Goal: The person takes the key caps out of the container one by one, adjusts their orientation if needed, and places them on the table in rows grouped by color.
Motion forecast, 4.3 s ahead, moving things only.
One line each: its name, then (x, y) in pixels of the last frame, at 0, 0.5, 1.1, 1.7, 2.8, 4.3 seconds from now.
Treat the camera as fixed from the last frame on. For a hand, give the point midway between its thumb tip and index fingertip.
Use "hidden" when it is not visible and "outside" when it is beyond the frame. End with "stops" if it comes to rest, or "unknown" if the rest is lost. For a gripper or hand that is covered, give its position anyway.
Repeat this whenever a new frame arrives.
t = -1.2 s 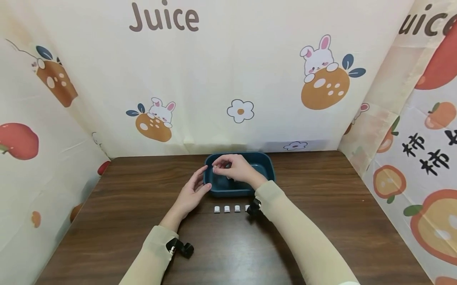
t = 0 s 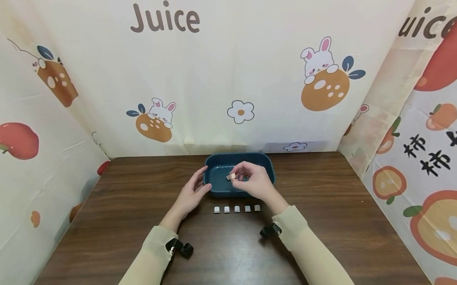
beige key cap: (233, 176) (236, 185) (234, 194) (223, 218) (217, 229) (217, 226)
right hand: (231, 178) (235, 188) (235, 198) (223, 223) (215, 232) (216, 229)

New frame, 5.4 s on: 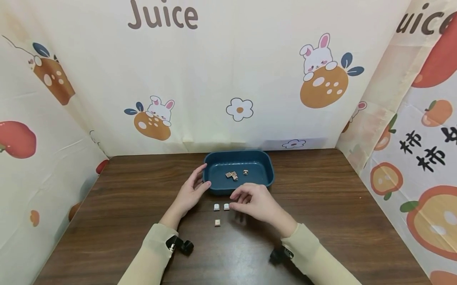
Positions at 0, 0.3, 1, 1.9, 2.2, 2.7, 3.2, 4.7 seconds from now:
right hand: (231, 204) (238, 190) (241, 168) (241, 174) (238, 173) (238, 174) (236, 172) (241, 167)

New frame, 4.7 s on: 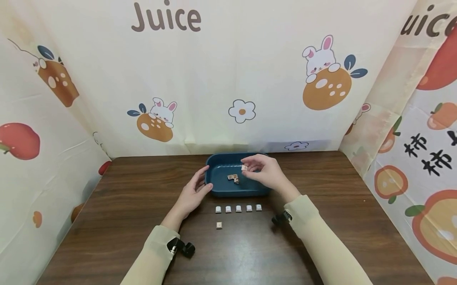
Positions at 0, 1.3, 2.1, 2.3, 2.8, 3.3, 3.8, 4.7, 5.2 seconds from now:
beige key cap: (244, 168) (243, 201) (231, 218) (230, 220) (230, 223) stops
right hand: (243, 169) (242, 204) (230, 222) (228, 223) (227, 226) stops

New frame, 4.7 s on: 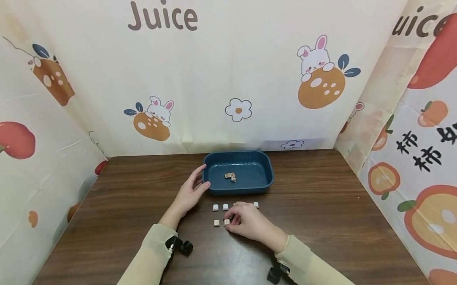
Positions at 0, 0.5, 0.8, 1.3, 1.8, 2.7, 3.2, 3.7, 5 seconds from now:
right hand: (225, 226) (225, 225) (228, 218) (236, 186) (231, 168) (230, 176) (230, 178) (231, 178) (231, 173)

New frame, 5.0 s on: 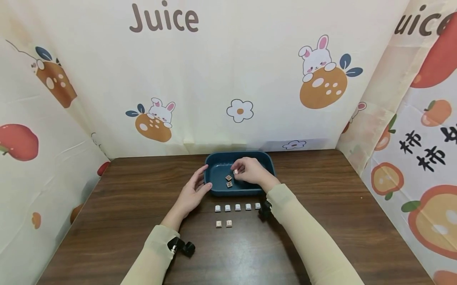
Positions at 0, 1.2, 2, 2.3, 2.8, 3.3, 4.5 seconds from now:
beige key cap: (236, 172) (233, 172) (234, 166) (236, 171) (240, 183) (242, 199) (240, 220)
right hand: (233, 173) (231, 174) (233, 168) (235, 173) (237, 186) (241, 203) (239, 223)

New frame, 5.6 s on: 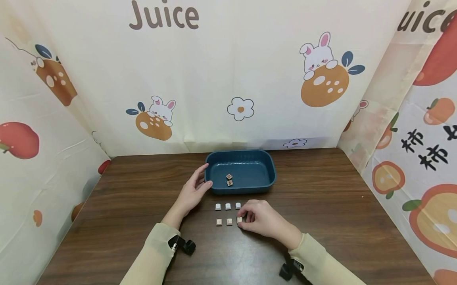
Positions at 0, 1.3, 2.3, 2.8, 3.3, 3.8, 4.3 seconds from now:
right hand: (238, 223) (242, 215) (249, 190) (240, 169) (230, 167) (231, 174) (228, 177)

